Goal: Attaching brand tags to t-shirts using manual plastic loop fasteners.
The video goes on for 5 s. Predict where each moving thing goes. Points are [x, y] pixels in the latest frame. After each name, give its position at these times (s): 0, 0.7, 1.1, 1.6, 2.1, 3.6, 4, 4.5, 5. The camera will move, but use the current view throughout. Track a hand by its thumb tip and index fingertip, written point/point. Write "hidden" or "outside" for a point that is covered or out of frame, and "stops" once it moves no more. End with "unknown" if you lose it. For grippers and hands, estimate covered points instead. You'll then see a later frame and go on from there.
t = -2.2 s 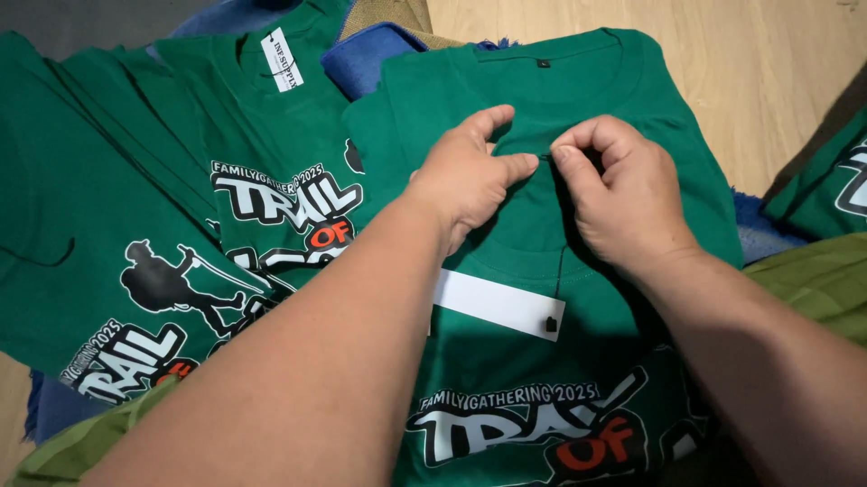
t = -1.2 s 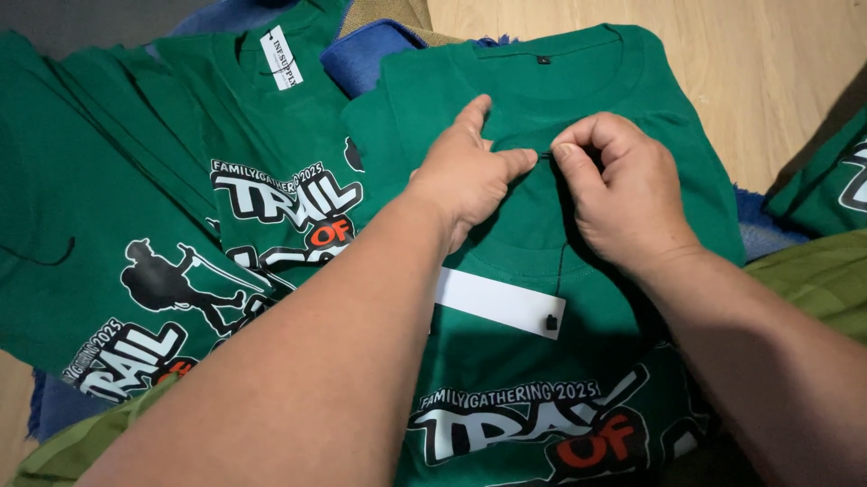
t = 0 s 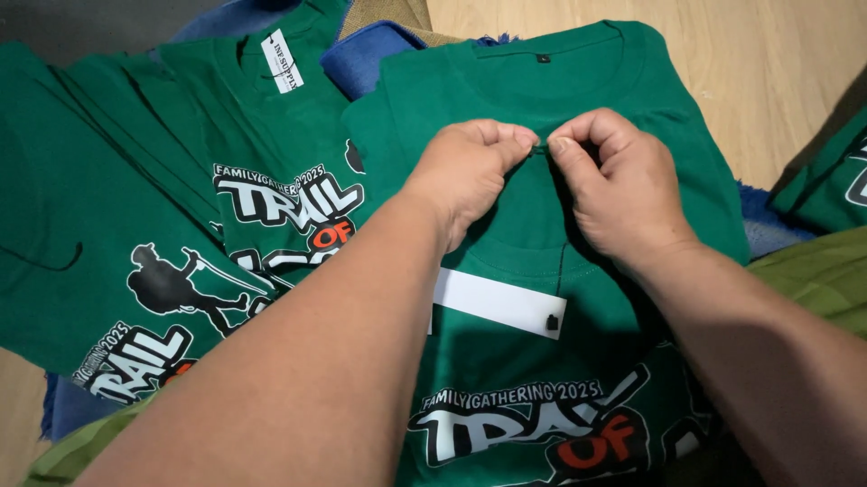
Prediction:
left hand: [533, 143]/[535, 139] [529, 136]/[531, 142] [527, 136]/[525, 146] [541, 149]/[533, 155] [532, 160]/[532, 147] [550, 164]/[534, 139] [527, 150]/[512, 105] [538, 155]/[518, 106] [530, 145]/[540, 134]

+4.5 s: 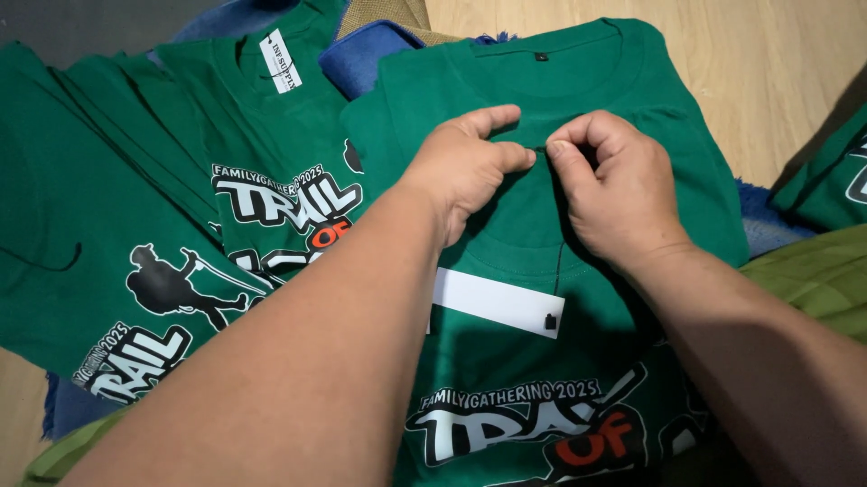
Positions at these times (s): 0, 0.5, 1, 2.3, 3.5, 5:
black loop fastener: [558, 214] [557, 217] [557, 219] [558, 224] [556, 234] [560, 235]
left hand: [535, 157]/[515, 108] [527, 147]/[537, 136] [530, 149]/[533, 140] [507, 156]/[510, 115] [524, 158]/[520, 175] [517, 165]/[523, 178]
right hand: [558, 152]/[550, 151] [556, 150]/[548, 150] [552, 151]/[543, 149] [549, 158]/[544, 159] [546, 164]/[538, 159] [553, 169]/[545, 157]

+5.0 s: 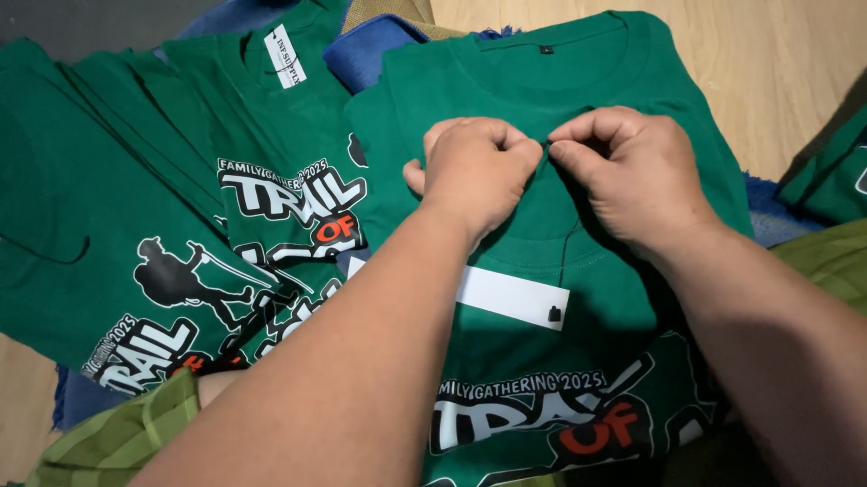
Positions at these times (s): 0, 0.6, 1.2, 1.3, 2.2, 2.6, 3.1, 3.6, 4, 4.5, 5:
left hand: [526, 152]/[532, 165] [532, 153]/[534, 165] [536, 153]/[539, 161] [536, 151]/[538, 159] [546, 149]/[543, 162] [547, 150]/[542, 164] [552, 136]/[545, 152] [548, 154]/[546, 155] [543, 140]/[539, 162] stops
right hand: [563, 157]/[554, 144] [558, 150]/[550, 152] [564, 149]/[553, 151] [565, 149]/[554, 151] [565, 146]/[554, 151] [561, 140]/[555, 149] [567, 143]/[554, 140] [561, 140]/[549, 138] [560, 130]/[554, 144] [562, 132]/[552, 140] [567, 136]/[557, 144]

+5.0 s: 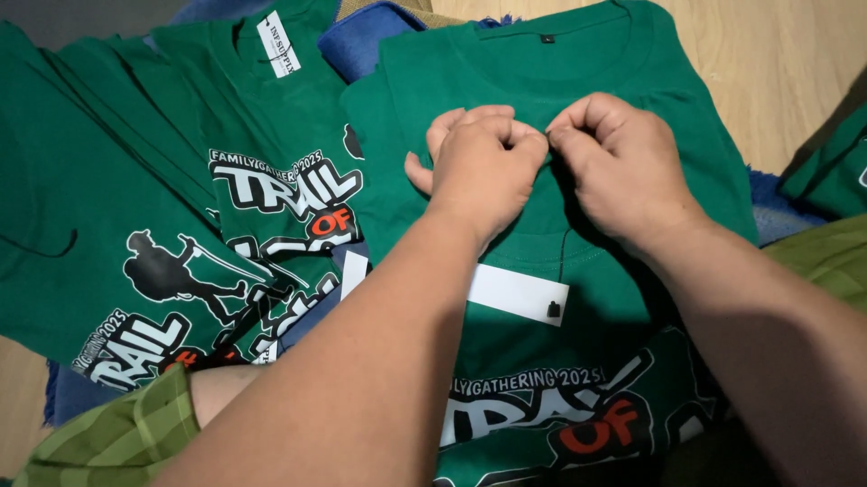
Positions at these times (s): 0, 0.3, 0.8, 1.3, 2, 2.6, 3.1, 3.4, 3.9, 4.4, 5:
green printed t-shirt: [558, 338] [557, 338] [558, 337] [558, 336] [534, 341] [534, 341] [534, 341] [534, 341] [534, 341] [534, 341] [547, 338]
white brand tag: [515, 294] [514, 293] [515, 291] [513, 292] [538, 213] [502, 176] [577, 161] [583, 157] [562, 208] [544, 203] [545, 178]
black loop fastener: [565, 221] [563, 217] [564, 217] [563, 215] [476, 131] [417, 192] [469, 195] [504, 185] [514, 229] [539, 172] [521, 260]
left hand: [535, 143]/[540, 160] [535, 143]/[545, 145] [535, 136]/[538, 147] [527, 127]/[534, 147] [338, 113]/[348, 105] [389, 192]/[399, 185] [387, 205]/[407, 197] [471, 244]/[477, 238] [483, 280]/[494, 295] [520, 281]/[521, 264] [478, 267]/[468, 237]
right hand: [565, 137]/[554, 145] [560, 134]/[554, 148] [559, 130]/[552, 146] [566, 129]/[561, 136] [621, 139]/[609, 128] [512, 175]/[549, 175] [579, 160]/[594, 106] [596, 180]/[617, 138] [565, 179]/[556, 173] [549, 188]/[547, 184] [571, 172]/[566, 171]

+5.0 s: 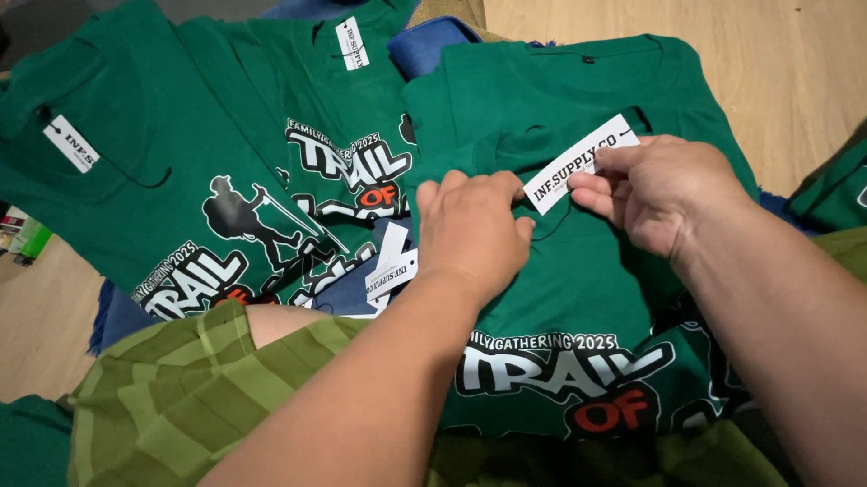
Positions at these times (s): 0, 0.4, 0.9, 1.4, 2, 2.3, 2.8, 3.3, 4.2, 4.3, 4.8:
green printed t-shirt: [576, 287] [579, 280] [580, 267] [579, 270] [572, 274] [577, 272] [576, 272] [580, 276] [578, 267] [521, 253] [11, 481]
white brand tag: [580, 164] [585, 167] [585, 178] [584, 177] [581, 175] [581, 175] [581, 175] [581, 175] [548, 158] [470, 133] outside
black loop fastener: [555, 226] [555, 199] [542, 209] stops
left hand: [520, 225]/[514, 199] [538, 192]/[525, 196] [498, 149]/[500, 121] [494, 148]/[484, 134] [467, 172]/[463, 154] [462, 188]/[463, 143] [444, 188]/[454, 170] [439, 196]/[444, 180] [419, 224]/[419, 173] [348, 215]/[341, 163] outside
right hand: [607, 154]/[602, 155] [600, 171]/[600, 168] [595, 192]/[590, 154] [595, 185]/[585, 159] [628, 150]/[608, 91] [627, 149]/[585, 91] [627, 159]/[576, 84] [671, 153]/[685, 129] [667, 176]/[634, 144] [593, 146]/[558, 105] outside

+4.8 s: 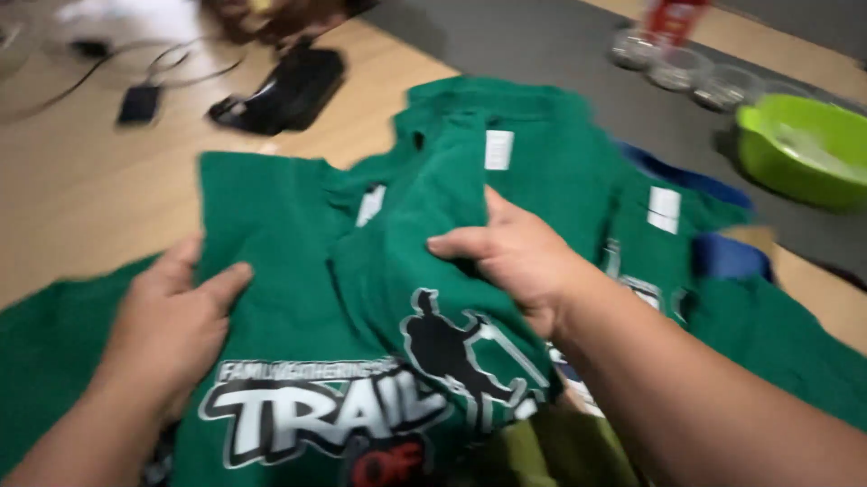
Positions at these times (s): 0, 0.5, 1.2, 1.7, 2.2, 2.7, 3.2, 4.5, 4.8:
green printed t-shirt: [366, 331] [158, 370] [158, 370] hidden hidden hidden hidden hidden hidden
white brand tag: [370, 206] [118, 301] [118, 301] hidden hidden hidden hidden hidden hidden
green printed t-shirt: [779, 352] [779, 352] [779, 352] [779, 352] [796, 401] [794, 407] [785, 389] [789, 469] [789, 469]
black loop fastener: hidden hidden [749, 352] [749, 352] [749, 352] [749, 352] [749, 352] [687, 447] [684, 449]
left hand: [237, 280]/[222, 239] [37, 395]/outside [469, 293]/[463, 253] [660, 447]/[647, 413] [692, 425]/[697, 437] [693, 375]/[675, 404] [664, 376]/[654, 351] [644, 444]/[634, 444] [673, 448]/[663, 451]
right hand: [441, 248]/[426, 202] [275, 298]/[291, 220] [490, 296]/[495, 255] outside/[678, 426] outside/[753, 434] outside/[776, 475] outside outside/[697, 452] [684, 468]/[684, 453]

